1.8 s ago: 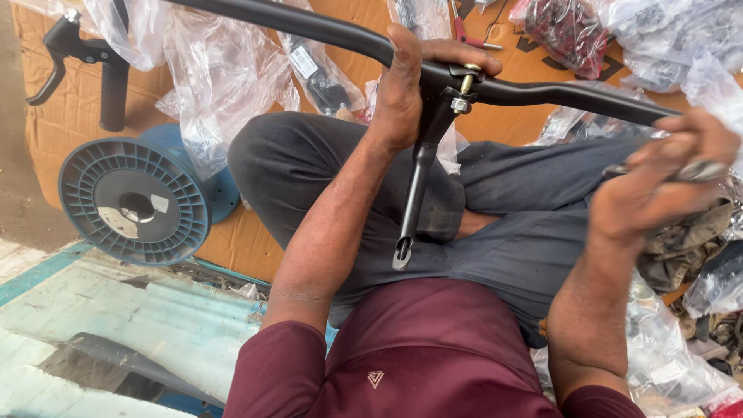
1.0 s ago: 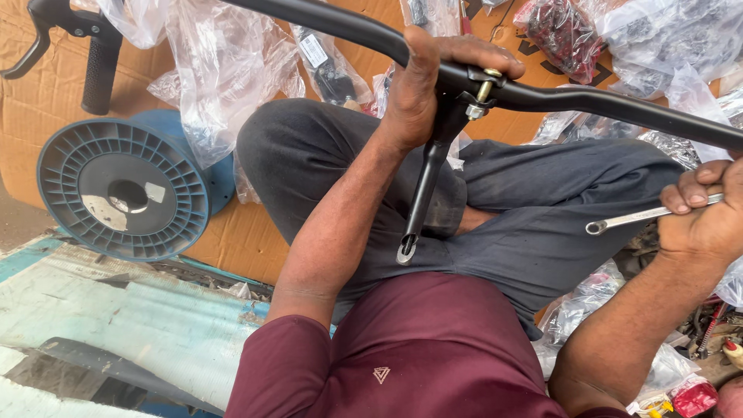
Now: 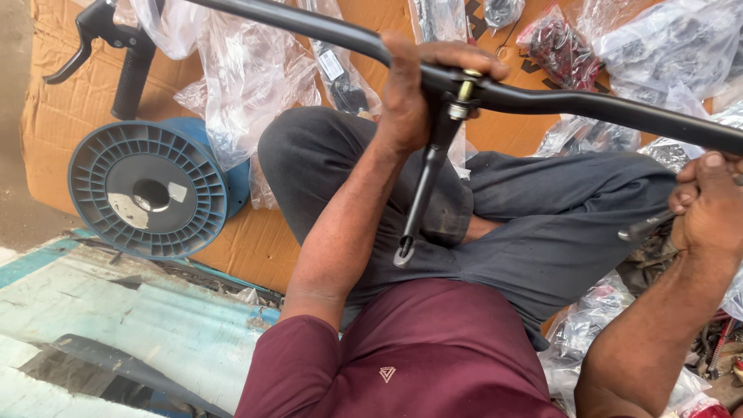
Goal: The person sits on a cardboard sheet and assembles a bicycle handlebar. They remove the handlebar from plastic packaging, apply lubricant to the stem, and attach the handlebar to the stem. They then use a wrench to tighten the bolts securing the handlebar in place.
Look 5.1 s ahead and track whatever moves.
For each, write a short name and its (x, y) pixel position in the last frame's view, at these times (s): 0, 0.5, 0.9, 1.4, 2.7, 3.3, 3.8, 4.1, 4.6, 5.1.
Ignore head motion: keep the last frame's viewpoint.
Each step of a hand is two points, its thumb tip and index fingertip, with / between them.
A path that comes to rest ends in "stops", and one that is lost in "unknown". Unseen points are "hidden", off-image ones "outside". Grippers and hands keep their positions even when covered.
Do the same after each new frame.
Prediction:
black handlebar with stem: (447, 85) (442, 81) (444, 75) (444, 72) (467, 56) (559, 81) (566, 61) (583, 64) (589, 52) (612, 60)
silver ring wrench: (679, 211) (679, 195) (647, 183) (559, 172) (644, 95) (558, 109) outside (595, 116) (739, 102) (573, 120)
left hand: (395, 54)/(484, 71) (387, 54)/(478, 68) (395, 53)/(479, 58) (388, 53)/(480, 56) (472, 4)/(478, 45) (644, 51)/(568, 89) (656, 4)/(546, 58) (689, 24)/(571, 67) (690, 21)/(571, 59) (724, 32)/(585, 75)
right hand: (723, 164)/(711, 176) (714, 156)/(711, 154) (679, 160)/(682, 140) (550, 172)/(568, 134) (530, 100)/(547, 90) (548, 126)/(518, 127) (605, 106)/(663, 104) (581, 97)/(579, 91) (594, 113)/(617, 115) (572, 125)/(542, 126)

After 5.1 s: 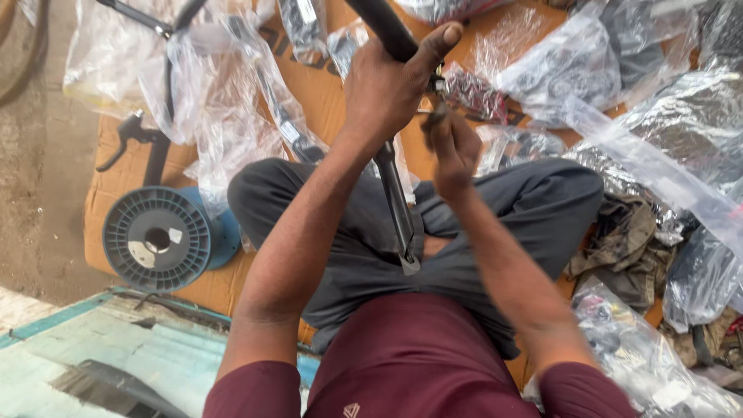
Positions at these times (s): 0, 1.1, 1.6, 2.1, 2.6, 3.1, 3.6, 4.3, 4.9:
black handlebar with stem: (420, 67) (426, 87) (417, 67) (322, 40) (414, 70) (482, 76) (488, 68) (485, 54) (476, 53)
silver ring wrench: (439, 116) (566, 100) (444, 101) (452, 149) stops
left hand: (459, 37)/(422, 83) (464, 45)/(428, 85) (448, 41)/(423, 77) outside (421, 52)/(413, 59) (360, 79)/(346, 51) (330, 82)/(318, 62) (320, 45)/(316, 31) (319, 37)/(319, 38)
right hand: (438, 119)/(427, 127) (461, 115)/(484, 121) (438, 103)/(439, 107) (526, 115)/(498, 112) (655, 110)/(639, 84) (631, 135)/(655, 109) (646, 106)/(666, 100) (666, 79)/(657, 75) (618, 79)/(634, 65)

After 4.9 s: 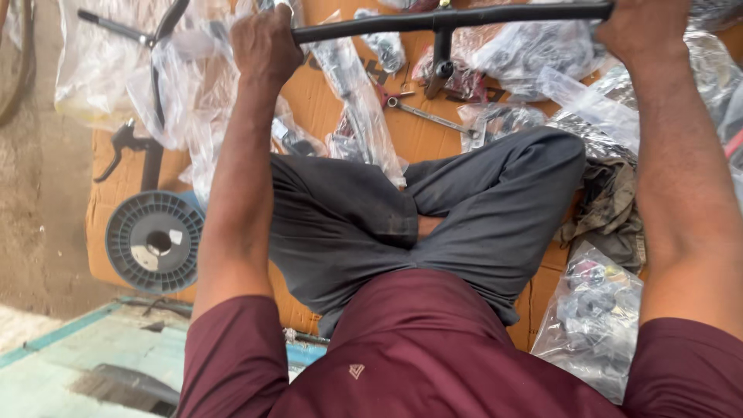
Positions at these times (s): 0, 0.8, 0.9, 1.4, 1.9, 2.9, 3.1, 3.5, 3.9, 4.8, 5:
black handlebar with stem: (443, 21) (446, 47) (437, 49) (474, 67) (436, 31) (380, 35) (371, 70) (290, 9) (301, 27) (329, 75) (334, 79)
silver ring wrench: (430, 117) (430, 117) (430, 117) (430, 117) (430, 117) (430, 117) (430, 117) (413, 130) (450, 113) (329, 112) (336, 115)
left hand: (285, 24)/(284, 24) (315, 51)/(312, 45) (311, 49)/(309, 47) (330, 96)/(311, 61) (430, 115)/(408, 86) (387, 53)/(378, 31) (393, 70)/(349, 44) outside unknown
right hand: (592, 30)/(606, 14) (549, 41)/(545, 43) (544, 41)/(539, 40) (567, 82)/(562, 84) (531, 51)/(532, 47) (441, 115)/(442, 115) (434, 141)/(433, 135) (428, 128)/(428, 118) (456, 112)/(450, 106) (355, 114)/(358, 117) (357, 115)/(360, 115)

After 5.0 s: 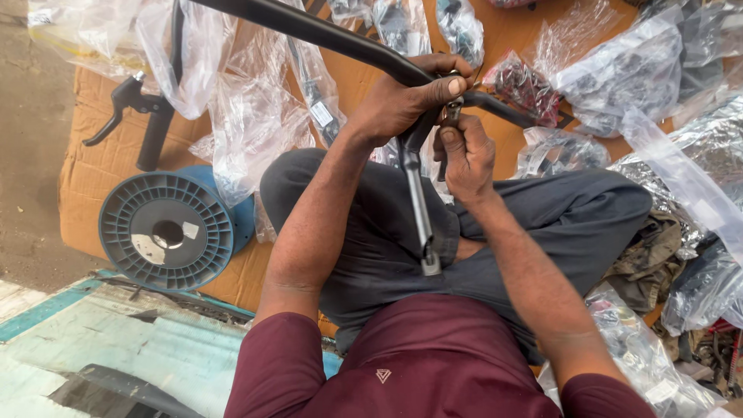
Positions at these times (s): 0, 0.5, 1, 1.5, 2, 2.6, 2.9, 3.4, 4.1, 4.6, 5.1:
black handlebar with stem: (437, 87) (420, 103) (419, 82) (424, 84) (414, 81) (419, 90) (420, 86) (421, 87) (424, 87) (417, 85) (412, 32)
silver ring wrench: (448, 139) (512, 177) (474, 193) (474, 193) (474, 193) (463, 173) (438, 134) (547, 94) (463, 194) stops
left hand: (459, 90)/(469, 81) (455, 84)/(461, 92) (440, 67)/(451, 78) (443, 74)/(455, 73) (421, 51)/(435, 58) (429, 66)/(445, 73) (430, 63)/(444, 76) (451, 77)/(452, 93) (444, 66)/(451, 82) (437, 76)/(450, 71) (434, 22)/(433, 32)
right hand: (444, 127)/(442, 126) (484, 170)/(486, 165) (475, 114)/(495, 125) (471, 119)/(490, 126) (458, 149)/(459, 145) (450, 174)/(451, 165) (432, 127)/(429, 127) (465, 119)/(478, 111) (471, 143)/(498, 135) (468, 129)/(487, 137) (504, 110)/(517, 96)

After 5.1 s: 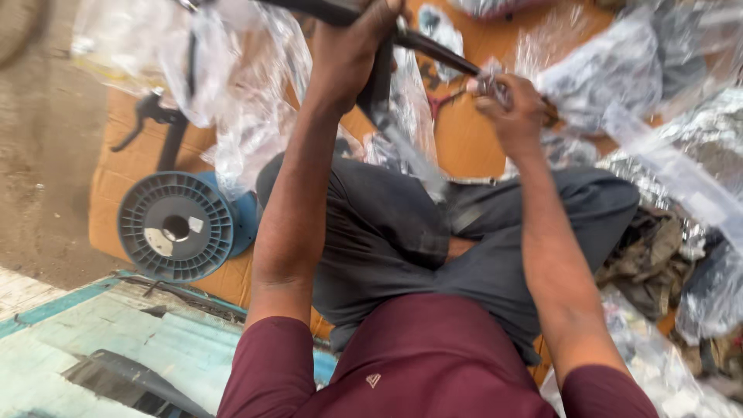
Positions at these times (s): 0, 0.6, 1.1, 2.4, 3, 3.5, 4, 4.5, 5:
black handlebar with stem: (381, 26) (480, 32) (511, 59) (507, 46) (453, 40) (241, 16) (371, 62) (394, 73) (389, 70)
silver ring wrench: (467, 180) (467, 180) (467, 180) (467, 180) (467, 180) (428, 179) (517, 122) (492, 10) (411, 104)
left hand: (396, 14)/(400, 26) (489, 19)/(485, 15) (403, 59)/(385, 41) (530, 63)/(525, 11) (462, 42)/(465, 15) (269, 5)/outside (364, 43)/(403, 37) (397, 56)/(428, 59) (392, 50)/(419, 58)
right hand: (483, 101)/(495, 88) (631, 143)/(646, 94) (651, 122)/(677, 105) (688, 92)/(696, 99) outside (452, 183)/(449, 171) (507, 137)/(507, 130) (465, 61)/(483, 61) (428, 123)/(421, 135)

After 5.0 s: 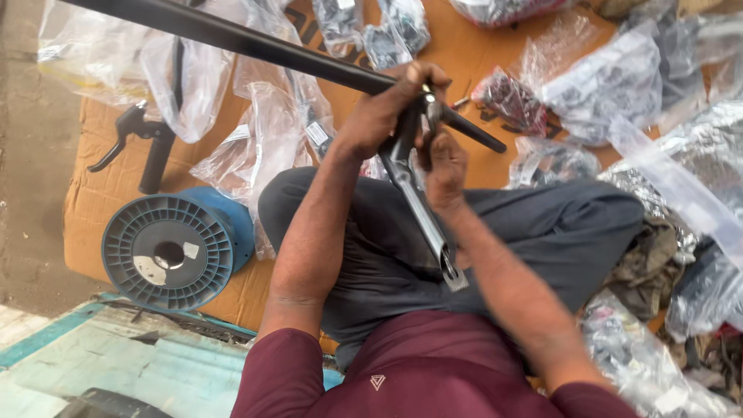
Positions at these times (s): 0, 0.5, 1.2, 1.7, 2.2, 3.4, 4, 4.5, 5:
black handlebar with stem: (412, 95) (426, 105) (417, 98) (418, 114) (453, 123) (493, 88) (501, 68) (506, 31) (524, 62)
silver ring wrench: (434, 134) (523, 105) (512, 100) (488, 159) (688, 217) outside outside (729, 87) outside
left hand: (419, 77)/(443, 83) (444, 86)/(460, 90) (435, 92)/(444, 93) (433, 87)/(446, 107) (504, 116)/(496, 130) (554, 84)/(486, 97) (562, 58)/(481, 65) (563, 23)/(507, 51) (584, 56)/(528, 58)
right hand: (440, 144)/(430, 154) (475, 119)/(497, 115) (469, 119)/(490, 115) (457, 145)/(475, 142) (513, 166)/(540, 158) (524, 125)/(558, 120) (550, 93)/(582, 90) (549, 64)/(560, 74) (570, 93)/(597, 99)

